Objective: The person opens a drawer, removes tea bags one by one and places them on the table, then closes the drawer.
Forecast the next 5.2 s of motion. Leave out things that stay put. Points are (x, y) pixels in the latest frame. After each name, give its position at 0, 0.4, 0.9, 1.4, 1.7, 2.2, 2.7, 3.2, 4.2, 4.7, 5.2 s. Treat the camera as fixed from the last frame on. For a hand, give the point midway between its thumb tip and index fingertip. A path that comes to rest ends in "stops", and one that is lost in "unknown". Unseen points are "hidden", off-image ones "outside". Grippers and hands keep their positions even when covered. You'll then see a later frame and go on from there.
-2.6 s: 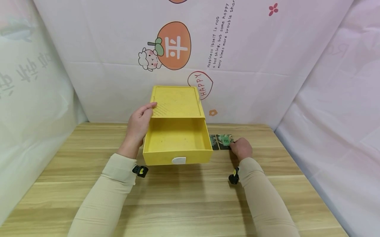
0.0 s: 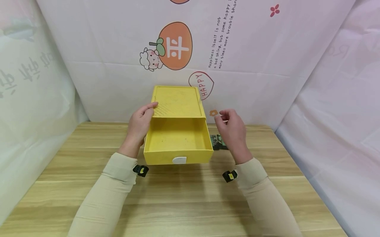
yellow drawer with white handle: (178, 144) (178, 144) (178, 144) (178, 144) (178, 144) (178, 144) (178, 144) (178, 143) (177, 138) (176, 134) (174, 131)
right hand: (222, 115) (216, 113) (202, 127) (185, 148) (177, 161) (175, 165) (179, 162) (180, 159) (179, 151) (178, 145) (178, 139)

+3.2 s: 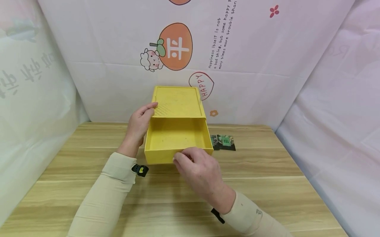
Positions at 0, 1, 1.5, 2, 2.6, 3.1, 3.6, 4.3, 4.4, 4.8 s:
yellow drawer with white handle: (178, 143) (177, 138) (176, 134) (174, 131) (172, 129) (172, 127) stops
right hand: (180, 159) (179, 150) (179, 144) (178, 139) (178, 134) (178, 131) (178, 129) stops

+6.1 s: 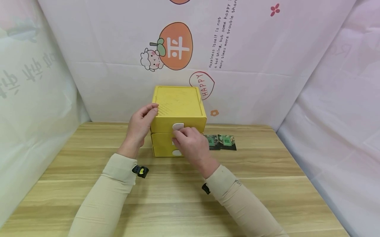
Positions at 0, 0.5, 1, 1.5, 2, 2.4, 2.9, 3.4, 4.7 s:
yellow drawer with white handle: (170, 140) (170, 140) (171, 140) (170, 140) (170, 141) (171, 142) (171, 143) (171, 145) (175, 149)
right hand: (177, 136) (177, 139) (178, 140) (178, 140) (179, 140) (179, 142) (179, 145) (180, 147) (181, 156)

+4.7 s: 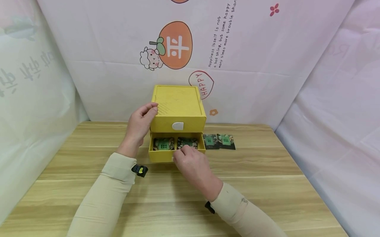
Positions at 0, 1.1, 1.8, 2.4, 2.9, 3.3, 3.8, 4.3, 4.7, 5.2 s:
yellow drawer with white handle: (175, 148) (177, 153) (177, 156) stops
right hand: (181, 155) (181, 165) (183, 170) (183, 173) (180, 175) (179, 170) (185, 153) (187, 149) (186, 151) (190, 157)

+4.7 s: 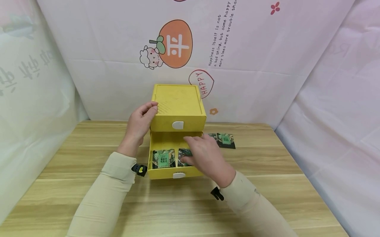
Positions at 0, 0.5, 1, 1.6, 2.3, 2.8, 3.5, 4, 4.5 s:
dark tea bag with teal label: (186, 155) (186, 155) (184, 156) (184, 156) (185, 156) (187, 157) (190, 155) (192, 147) (196, 137)
right hand: (186, 150) (190, 156) (191, 157) (192, 159) (193, 160) (193, 159) (191, 151) (194, 145) (200, 133)

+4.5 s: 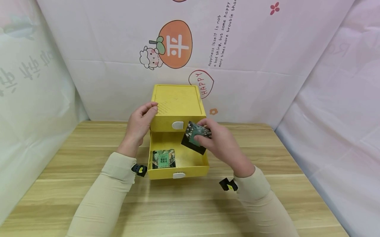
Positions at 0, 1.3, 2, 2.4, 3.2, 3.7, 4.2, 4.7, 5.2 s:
dark tea bag with teal label: (196, 138) (224, 129) (221, 139) (219, 143) (213, 154) (213, 156) stops
right hand: (200, 133) (231, 116) (229, 129) (225, 136) (220, 146) (220, 150) (220, 153) (221, 155) (224, 148)

